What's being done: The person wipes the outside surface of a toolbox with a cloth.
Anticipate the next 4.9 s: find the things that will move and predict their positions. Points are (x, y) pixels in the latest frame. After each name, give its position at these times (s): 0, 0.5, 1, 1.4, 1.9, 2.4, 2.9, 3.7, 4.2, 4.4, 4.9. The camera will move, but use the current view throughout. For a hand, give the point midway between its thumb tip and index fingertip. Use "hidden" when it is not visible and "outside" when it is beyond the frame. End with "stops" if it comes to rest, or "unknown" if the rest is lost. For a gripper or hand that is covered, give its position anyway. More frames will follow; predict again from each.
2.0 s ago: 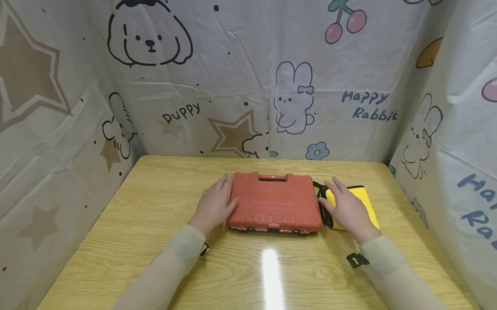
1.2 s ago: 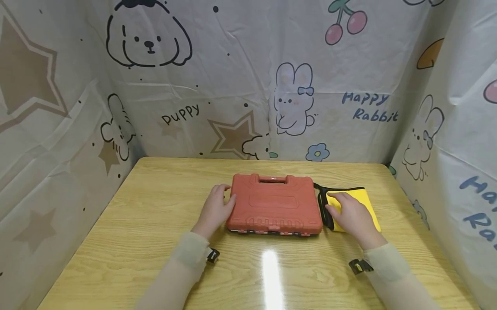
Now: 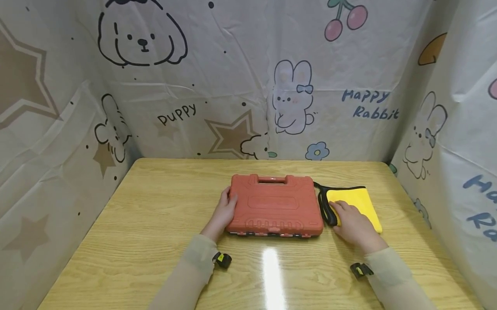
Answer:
yellow cloth with black trim: (351, 209) (351, 208) (350, 204) (347, 203) (345, 204) (345, 204) (354, 190) (295, 163) (261, 171) (258, 173) (254, 177)
right hand: (323, 211) (325, 208) (330, 202) (336, 196) (333, 198) (332, 198) (348, 174) (287, 153) (250, 168) (241, 173) (236, 187)

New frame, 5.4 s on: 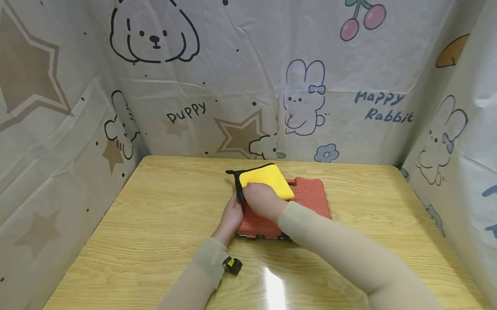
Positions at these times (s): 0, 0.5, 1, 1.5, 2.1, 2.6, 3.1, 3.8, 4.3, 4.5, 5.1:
yellow cloth with black trim: (264, 183) (265, 191) (268, 202) (271, 214) (273, 223) (274, 215) (274, 198) (273, 182) (275, 176) (277, 176) (280, 178)
right hand: (246, 197) (243, 201) (245, 212) (246, 226) (248, 237) (250, 227) (253, 210) (253, 195) (256, 183) (257, 181) (258, 186)

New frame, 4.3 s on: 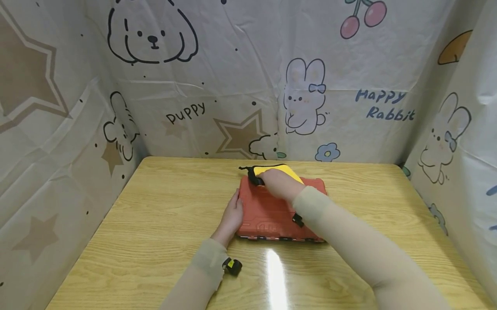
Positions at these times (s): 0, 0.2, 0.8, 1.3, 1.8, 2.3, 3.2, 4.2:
yellow cloth with black trim: (276, 177) (278, 176) (281, 178) (281, 190) (280, 206) (282, 215) (285, 210) (290, 187)
right hand: (256, 183) (257, 181) (259, 187) (261, 203) (262, 221) (266, 231) (271, 226) (271, 199)

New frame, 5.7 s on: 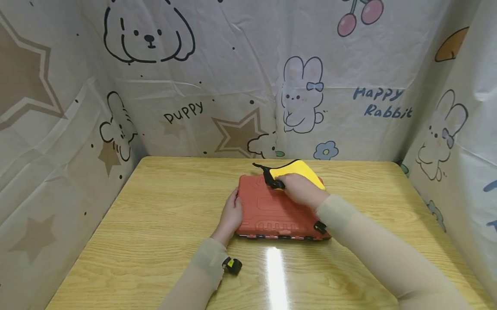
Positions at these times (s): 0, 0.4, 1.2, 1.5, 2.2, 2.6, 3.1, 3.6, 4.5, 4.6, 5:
yellow cloth with black trim: (294, 176) (295, 178) (296, 186) (297, 186) (300, 206) (303, 216) (305, 223) (308, 210) (308, 188) (307, 187) (308, 183)
right hand: (271, 187) (272, 185) (273, 196) (274, 196) (280, 221) (286, 230) (288, 236) (287, 222) (289, 198) (288, 197) (288, 193)

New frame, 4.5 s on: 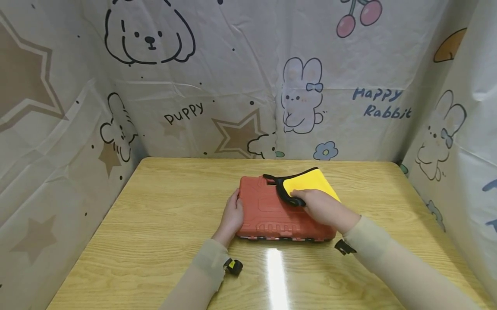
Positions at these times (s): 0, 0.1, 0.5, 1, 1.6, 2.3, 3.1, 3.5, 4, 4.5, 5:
yellow cloth with black trim: (308, 188) (307, 187) (308, 184) (309, 181) (310, 178) (311, 180) (315, 199) (317, 211) (321, 223) (323, 226) (321, 213)
right hand: (289, 198) (288, 197) (288, 193) (289, 188) (288, 182) (289, 185) (294, 210) (297, 223) (303, 232) (304, 236) (303, 224)

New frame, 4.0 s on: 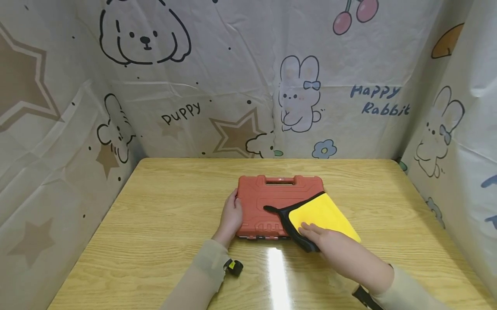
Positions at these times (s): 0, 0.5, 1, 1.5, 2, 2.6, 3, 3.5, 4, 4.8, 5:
yellow cloth with black trim: (319, 222) (321, 224) (320, 212) (319, 197) (318, 184) (316, 176) (316, 175) (318, 179) (323, 190) (328, 211) (329, 215)
right hand: (302, 232) (302, 235) (301, 223) (299, 208) (298, 192) (298, 179) (297, 177) (302, 184) (305, 198) (312, 221) (313, 224)

